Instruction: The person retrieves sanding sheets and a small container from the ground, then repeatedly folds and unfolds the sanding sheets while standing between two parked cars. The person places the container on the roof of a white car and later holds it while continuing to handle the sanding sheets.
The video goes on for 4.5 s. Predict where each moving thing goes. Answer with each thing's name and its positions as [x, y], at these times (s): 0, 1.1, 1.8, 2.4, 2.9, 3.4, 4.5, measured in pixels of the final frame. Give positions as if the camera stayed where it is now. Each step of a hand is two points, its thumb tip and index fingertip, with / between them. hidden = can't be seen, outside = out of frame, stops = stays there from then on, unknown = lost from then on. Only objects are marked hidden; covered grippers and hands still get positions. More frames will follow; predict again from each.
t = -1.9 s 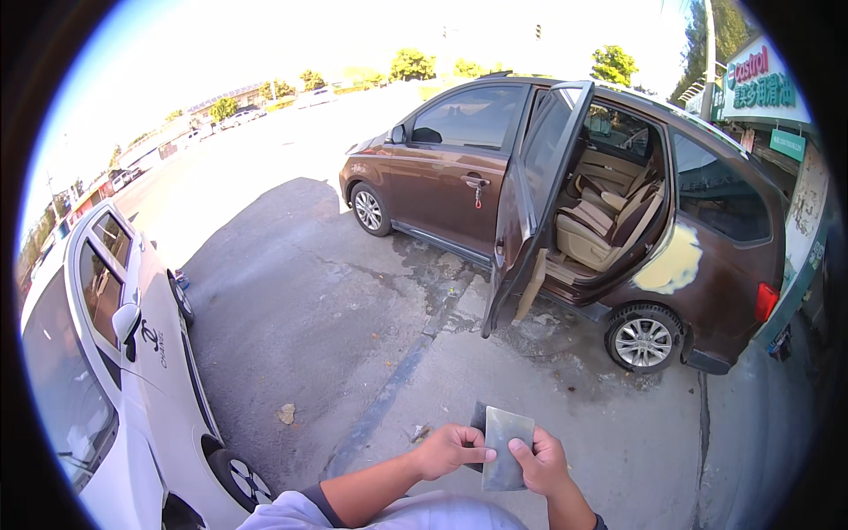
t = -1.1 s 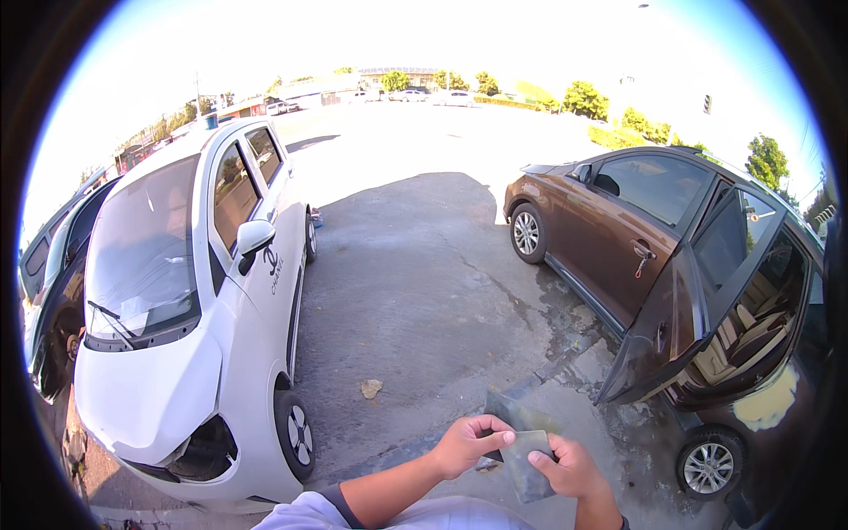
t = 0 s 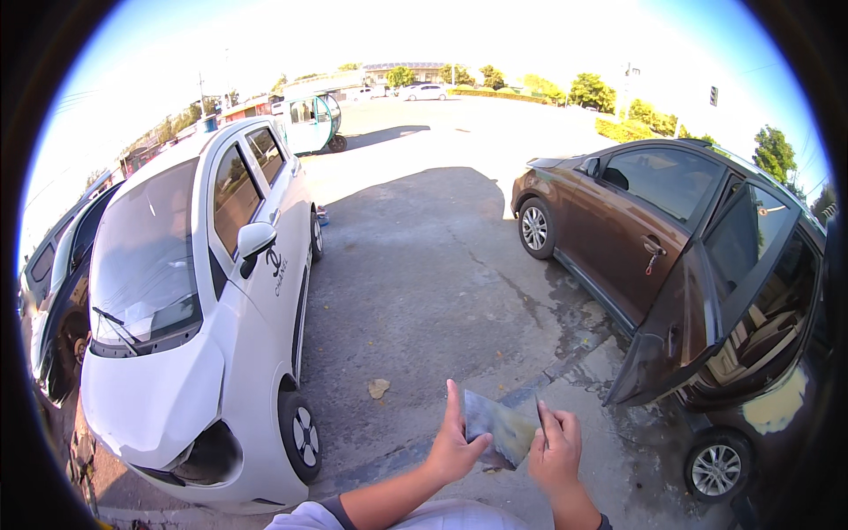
large flat gray sheet (filler spreader): [494, 427] [514, 425] [534, 443] [518, 435] [550, 440] [545, 446] [541, 452]
small flat gray sheet (filler spreader): [541, 421] [525, 425] [553, 425] [514, 463] [598, 440] [553, 441] [556, 445]
left hand: [489, 434]/[446, 384] [502, 443]/[519, 416] [516, 460]/[541, 437] [505, 453]/[521, 427] [524, 470]/[544, 450] [524, 473]/[543, 450] [523, 467]/[541, 445]
right hand: [539, 439]/[545, 405] [527, 452]/[533, 413] [544, 458]/[559, 419] [517, 485]/[520, 453] [597, 448]/[609, 427] [544, 471]/[558, 438] [552, 477]/[557, 447]

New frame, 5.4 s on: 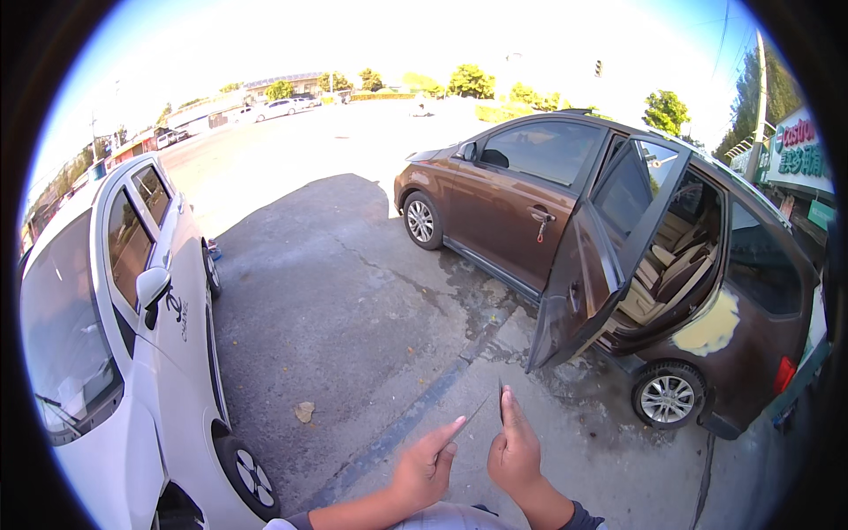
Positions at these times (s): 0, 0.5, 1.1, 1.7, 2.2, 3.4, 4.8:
large flat gray sheet (filler spreader): [466, 421] [459, 427] [458, 417] [451, 419] [443, 417] [470, 419] [479, 447]
small flat gray sheet (filler spreader): [501, 401] [469, 416] [461, 433] [487, 407] [456, 439] [482, 468] [511, 406]
left hand: [454, 446]/[461, 421] [455, 451]/[468, 426] [449, 444]/[459, 419] [442, 440]/[447, 415] [434, 437]/[438, 413] [456, 448]/[468, 425] [457, 465]/[489, 447]
right hand: [505, 434]/[508, 395] [481, 444]/[478, 406] [476, 449]/[468, 416] [493, 437]/[491, 400] [471, 463]/[464, 433] [498, 437]/[496, 418] [508, 419]/[512, 408]

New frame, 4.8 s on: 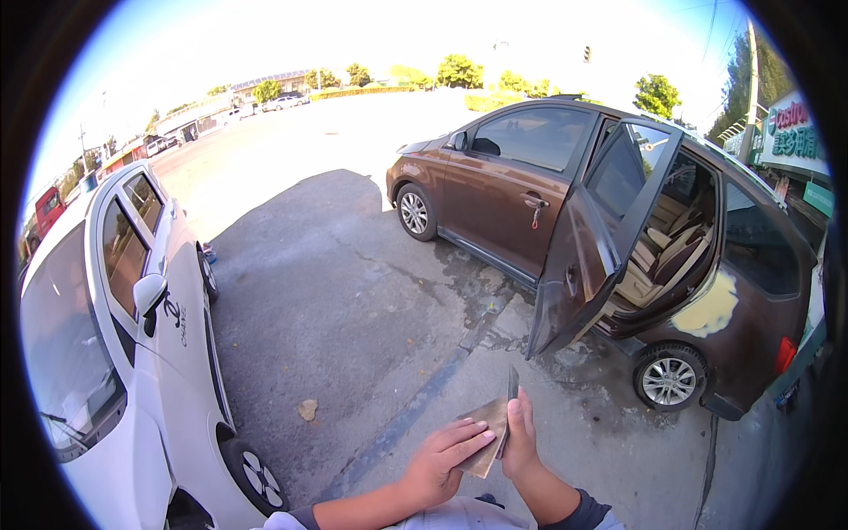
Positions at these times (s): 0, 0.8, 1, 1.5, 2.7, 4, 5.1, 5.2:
large flat gray sheet (filler spreader): [482, 435] [499, 432] [495, 430] [480, 428] [502, 436] [425, 429] [427, 429] [437, 434]
small flat gray sheet (filler spreader): [513, 392] [534, 396] [526, 401] [504, 413] [548, 373] [473, 467] [494, 392] [510, 377]
left hand: [461, 455]/[492, 435] [469, 459]/[501, 435] [466, 458]/[500, 432] [458, 454]/[490, 427] [470, 463]/[507, 441] [397, 447]/[421, 425] [396, 427]/[409, 417] [405, 431]/[417, 420]
right hand: [510, 405]/[514, 395] [542, 388]/[503, 382] [532, 389]/[499, 382] [512, 399]/[494, 377] [553, 371]/[520, 375] [513, 405]/[507, 397] [513, 397]/[497, 392] [529, 392]/[513, 384]

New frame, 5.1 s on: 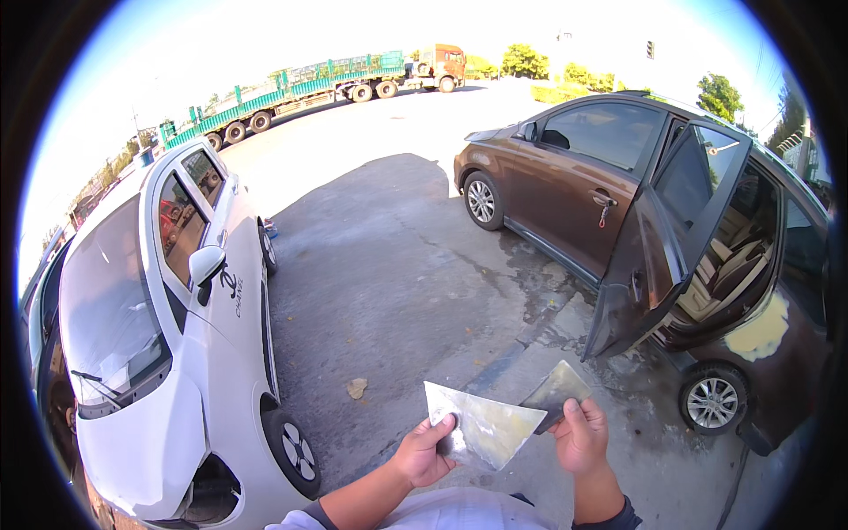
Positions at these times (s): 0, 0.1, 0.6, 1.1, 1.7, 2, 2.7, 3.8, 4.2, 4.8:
large flat gray sheet (filler spreader): [482, 424] [491, 430] [487, 439] [505, 444] [479, 417] [478, 391] [484, 403] [520, 456] [543, 445] [534, 410]
small flat gray sheet (filler spreader): [556, 394] [574, 380] [530, 441] [559, 428] [523, 465] [543, 404] [559, 394] [578, 415] [594, 422] [601, 398]
left hand: [451, 419]/[465, 409] [460, 423]/[473, 413] [464, 430]/[476, 423] [478, 430]/[490, 425] [447, 410]/[455, 400] [465, 409]/[473, 397] [474, 424]/[481, 407] [498, 441]/[505, 434] [531, 431]/[530, 426] [518, 406]/[522, 401]
right hand: [574, 401]/[559, 394] [591, 398]/[576, 387] [537, 455]/[524, 436] [571, 448]/[560, 425] [546, 466]/[536, 456] [537, 418]/[535, 405] [567, 391]/[555, 394] [591, 431]/[577, 415] [602, 436]/[585, 432] [603, 401]/[592, 394]

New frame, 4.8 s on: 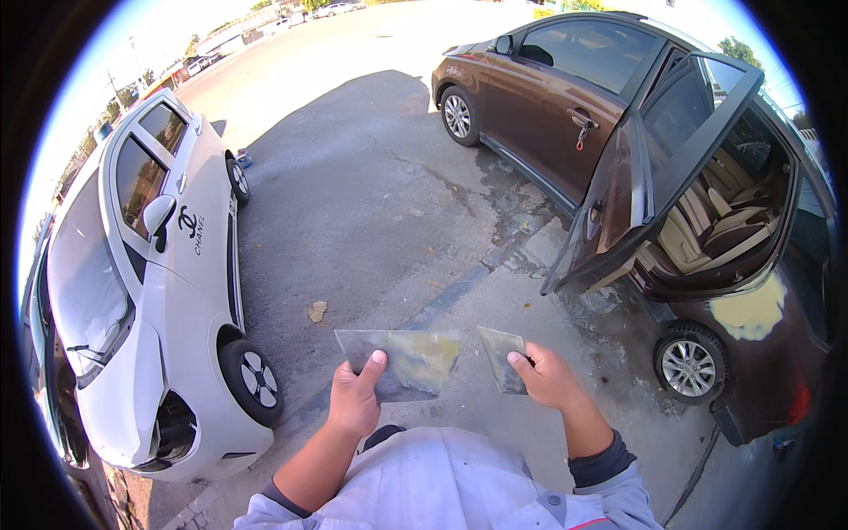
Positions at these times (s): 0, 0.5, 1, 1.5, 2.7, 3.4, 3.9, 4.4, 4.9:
large flat gray sheet (filler spreader): [403, 362] [387, 324] [351, 245] [330, 203] [269, 153] [242, 131] [219, 140] [202, 154] [183, 171]
small flat gray sheet (filler spreader): [505, 359] [451, 304] [389, 265] [357, 193] [283, 146] [262, 121] [225, 126] [190, 165] [171, 185]
left hand: [381, 355]/[391, 349] [381, 352]/[384, 330] [335, 279]/[344, 248] [313, 227]/[322, 202] [280, 155]/[282, 158] [238, 137]/[241, 137] [225, 138]/[227, 138] [193, 169]/[193, 169] [179, 180]/[178, 182]
right hand: [504, 363]/[496, 351] [457, 282]/[448, 286] [398, 243]/[398, 245] [366, 199]/[363, 190] [281, 139]/[283, 143] [257, 120]/[256, 124] [224, 122]/[224, 125] [177, 142]/[176, 145] [112, 123]/[113, 114]

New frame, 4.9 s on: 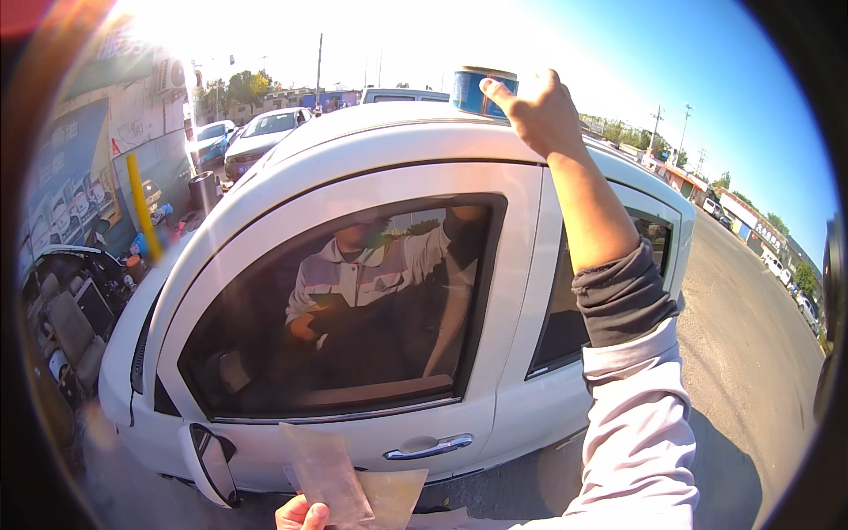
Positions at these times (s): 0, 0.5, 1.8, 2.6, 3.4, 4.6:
large flat gray sheet (filler spreader): [392, 494] [382, 454] [386, 431] [398, 426] [366, 469] hidden
small flat gray sheet (filler spreader): [326, 474] [312, 447] [314, 429] [340, 428] [300, 472] hidden
blue tin can: [480, 93] [480, 93] [480, 93] [490, 92] [464, 54] hidden
orange-yellow hardener tube: hidden [554, 127] [489, 61] hidden hidden hidden
left hand: [323, 508]/[322, 501] [325, 487]/[326, 480] [332, 471]/[336, 464] [350, 466]/[356, 457] [324, 509]/[328, 495] unknown
right hand: [486, 89]/[534, 77] [549, 110]/[554, 115] [494, 53]/[498, 58] [458, 101]/[465, 96] [356, 122]/[367, 96] unknown

